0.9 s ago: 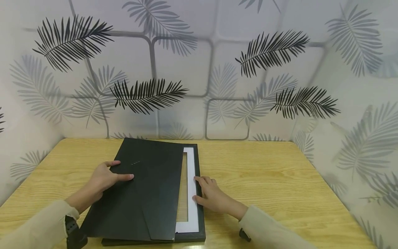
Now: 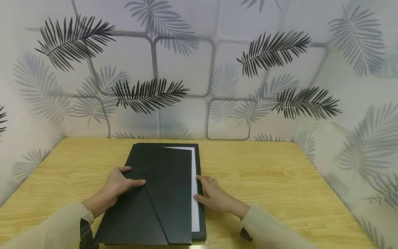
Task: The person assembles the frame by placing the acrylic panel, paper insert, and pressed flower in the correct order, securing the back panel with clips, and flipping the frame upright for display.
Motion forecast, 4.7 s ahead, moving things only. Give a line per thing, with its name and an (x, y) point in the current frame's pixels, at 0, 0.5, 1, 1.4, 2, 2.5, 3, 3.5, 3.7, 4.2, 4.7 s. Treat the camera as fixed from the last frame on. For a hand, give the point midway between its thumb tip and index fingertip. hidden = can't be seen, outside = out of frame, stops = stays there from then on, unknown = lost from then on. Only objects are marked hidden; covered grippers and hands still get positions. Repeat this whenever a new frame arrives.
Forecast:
black frame back panel with stand: (155, 190) (158, 191) (160, 191) (160, 191) (161, 189) stops
left hand: (143, 170) (147, 172) (148, 173) (148, 172) (147, 171) (146, 170) (146, 168) (146, 171) (145, 170) (144, 175) (148, 185)

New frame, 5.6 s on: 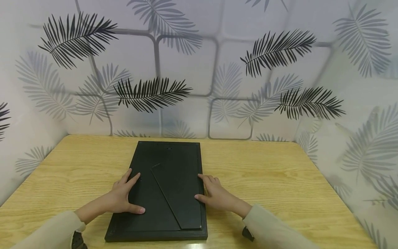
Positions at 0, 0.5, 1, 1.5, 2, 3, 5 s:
left hand: (148, 185) (143, 175) (143, 165) (144, 164) (144, 164) (146, 165) (135, 185)

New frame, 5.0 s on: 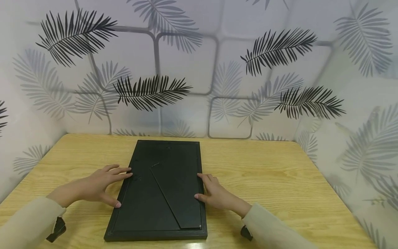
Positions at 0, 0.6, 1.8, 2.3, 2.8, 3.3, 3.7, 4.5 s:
left hand: (134, 184) (137, 182) (155, 151) (161, 145) stops

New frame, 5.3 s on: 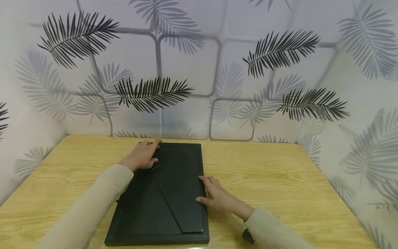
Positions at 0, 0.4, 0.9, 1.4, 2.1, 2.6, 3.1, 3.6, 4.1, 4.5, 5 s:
left hand: (165, 147) (165, 147) (163, 148) (153, 154) (142, 173) (142, 176) stops
right hand: (199, 181) (199, 182) (199, 181) (199, 180) (198, 170) stops

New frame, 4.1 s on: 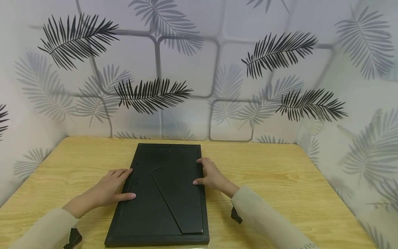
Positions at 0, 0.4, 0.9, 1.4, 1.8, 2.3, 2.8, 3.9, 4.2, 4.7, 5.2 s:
right hand: (197, 167) (197, 167) (197, 167) (196, 169) (196, 168) (196, 169) (196, 169) (193, 170) (195, 175) (195, 187) (197, 189)

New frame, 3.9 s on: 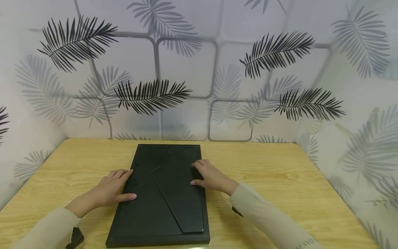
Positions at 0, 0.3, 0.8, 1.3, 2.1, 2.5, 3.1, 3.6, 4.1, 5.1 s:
right hand: (193, 170) (194, 175) (195, 187) (197, 189) (198, 190) (191, 197) (186, 203) stops

